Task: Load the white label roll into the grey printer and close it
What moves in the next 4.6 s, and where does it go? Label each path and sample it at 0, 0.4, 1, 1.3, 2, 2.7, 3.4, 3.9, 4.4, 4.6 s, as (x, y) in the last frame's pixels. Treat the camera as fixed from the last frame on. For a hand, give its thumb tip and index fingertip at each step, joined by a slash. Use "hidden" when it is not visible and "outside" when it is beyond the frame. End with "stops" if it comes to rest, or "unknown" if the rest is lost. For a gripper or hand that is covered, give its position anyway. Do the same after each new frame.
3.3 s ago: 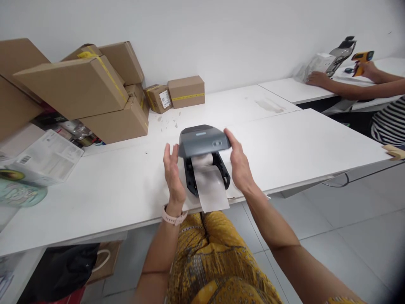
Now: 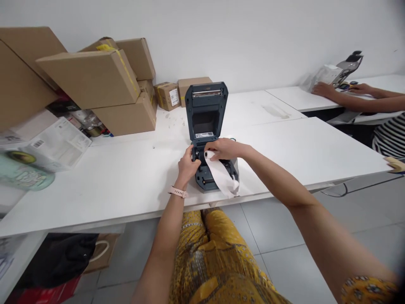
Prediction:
grey label printer: (208, 142) (207, 142) (207, 142) (207, 142) (208, 141) (209, 142) (209, 142) (209, 142) (215, 154) (213, 159)
left hand: (198, 162)/(194, 145) (197, 162)/(194, 145) (203, 158)/(193, 145) (203, 158)/(194, 145) (202, 158)/(193, 144) (221, 196)/(225, 173) (215, 184)/(224, 180) (214, 190)/(228, 190) (225, 201)/(235, 197) (224, 204)/(233, 200)
right hand: (213, 160)/(206, 154) (210, 161)/(205, 161) (210, 162)/(206, 161) (207, 163)/(204, 160) (205, 177)/(201, 160) (228, 110)/(226, 96) (220, 158)/(209, 163) (228, 92)/(223, 82) (242, 143)/(224, 136) (234, 172)/(221, 164)

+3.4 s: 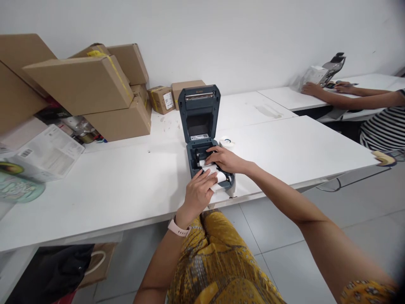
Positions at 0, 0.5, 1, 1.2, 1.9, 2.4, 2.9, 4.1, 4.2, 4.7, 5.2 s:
grey label printer: (203, 143) (203, 143) (209, 155) (209, 161) (209, 163) (208, 162) (208, 162) (203, 144) stops
small white paper roll: (205, 163) (207, 163) (207, 163) (207, 163) (207, 163) (207, 163) (207, 163) (207, 163) (207, 163) (206, 163) (252, 153)
left hand: (211, 185)/(220, 181) (211, 192)/(224, 191) (222, 202)/(231, 198) (221, 205)/(230, 201) (219, 202)/(227, 204) (219, 203)/(227, 203) (224, 206)/(229, 204) (203, 159)/(188, 141) (201, 161)/(189, 144) (198, 162)/(183, 143) (197, 162)/(184, 144)
right hand: (215, 159)/(205, 165) (219, 94)/(214, 84) (235, 144)/(217, 137) (229, 173)/(216, 165) (226, 174)/(216, 171) (223, 172)/(212, 167) (219, 173)/(212, 167) (214, 116)/(222, 90) (217, 122)/(215, 107) (205, 164)/(198, 163) (252, 157)/(251, 150)

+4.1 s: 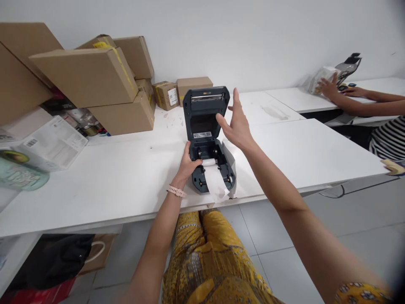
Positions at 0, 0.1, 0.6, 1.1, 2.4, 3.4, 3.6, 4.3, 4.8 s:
grey label printer: (206, 144) (207, 143) (206, 141) (207, 144) (205, 144) (205, 139) (206, 139) (204, 142) (206, 155)
large white label roll: (228, 144) (228, 144) (228, 144) (228, 144) (217, 144) (206, 157) stops
small white paper roll: (208, 162) (208, 162) (208, 162) (256, 155) (247, 162) stops
left hand: (205, 158)/(191, 140) (204, 160)/(192, 142) (200, 161)/(186, 141) (199, 161)/(187, 142) (199, 162)/(188, 142) (198, 162)/(191, 144) (197, 163)/(191, 144) (198, 162)/(191, 144) (180, 152)/(183, 150)
right hand: (220, 115)/(229, 88) (222, 121)/(220, 106) (207, 163)/(200, 162) (256, 159)/(255, 152) (217, 154)/(209, 138) (199, 166)/(194, 151) (201, 159)/(194, 152) (207, 93)/(202, 79) (231, 139)/(211, 136)

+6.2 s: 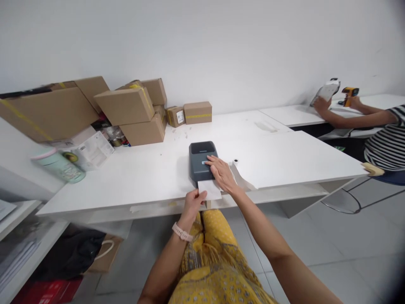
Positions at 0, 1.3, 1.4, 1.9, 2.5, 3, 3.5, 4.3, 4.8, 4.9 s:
grey label printer: (203, 162) (204, 159) (204, 155) (202, 147) stops
large white label roll: (203, 158) (203, 158) (203, 158) (203, 158) (203, 158) (202, 154) (222, 141) (220, 148) stops
small white paper roll: (235, 163) (235, 163) (235, 163) (235, 163) (235, 163) (235, 163) (235, 162) (233, 160) (203, 163) (203, 163)
left hand: (210, 190)/(205, 198) (196, 178)/(188, 165) (194, 172)/(188, 159) (197, 154)/(191, 145) (195, 153)/(188, 146) (194, 152)/(186, 144) (194, 152)/(188, 145) (195, 152)/(190, 145) stops
right hand: (211, 166)/(203, 163) (221, 172)/(222, 160) (224, 167)/(222, 154) (206, 115)/(213, 104) (200, 166)/(195, 155) (205, 161)/(198, 153) (221, 146)/(222, 136) (231, 163)/(229, 162) (204, 163)/(199, 161) (204, 164)/(198, 163)

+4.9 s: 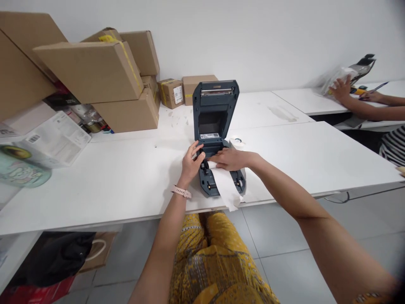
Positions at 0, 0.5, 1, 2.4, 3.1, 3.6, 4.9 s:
grey label printer: (213, 142) (214, 143) (213, 142) (215, 146) (215, 145) (219, 157) (218, 164)
left hand: (205, 152)/(199, 141) (206, 153)/(201, 143) (208, 163)/(203, 143) (206, 161)/(206, 147) (229, 188)/(229, 173) (229, 227)/(233, 209) (233, 194)/(231, 211)
right hand: (216, 165)/(207, 163) (208, 171)/(203, 163) (206, 178)/(205, 161) (218, 209)/(216, 184) (247, 90)/(236, 78) (251, 159)/(229, 143) (245, 184)/(227, 172)

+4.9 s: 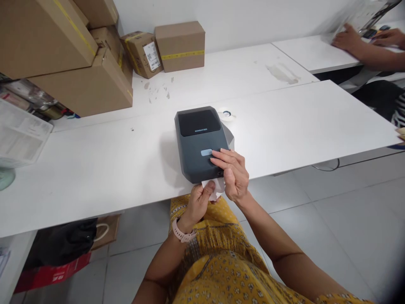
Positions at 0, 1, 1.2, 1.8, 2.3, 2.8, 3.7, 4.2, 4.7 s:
grey label printer: (202, 145) (204, 145) (206, 141) (197, 121) (198, 119) (199, 119) (199, 122) (198, 121) (198, 116)
large white label roll: (226, 117) (226, 117) (226, 117) (226, 117) (226, 117) (226, 117) (226, 117) (225, 117) (202, 129)
small white paper roll: (200, 146) (200, 146) (200, 146) (200, 146) (199, 146) (199, 147) (241, 142) stops
left hand: (216, 181)/(216, 196) (192, 182)/(176, 160) (180, 172)/(167, 147) (194, 143)/(178, 117) (189, 148)/(181, 118) stops
right hand: (228, 171)/(208, 158) (221, 178)/(227, 153) (231, 170)/(238, 135) (196, 38)/outside (199, 142)/(193, 144) (199, 148)/(188, 144) (243, 146)/(240, 130) (223, 127)/(222, 110) (208, 140)/(198, 120)

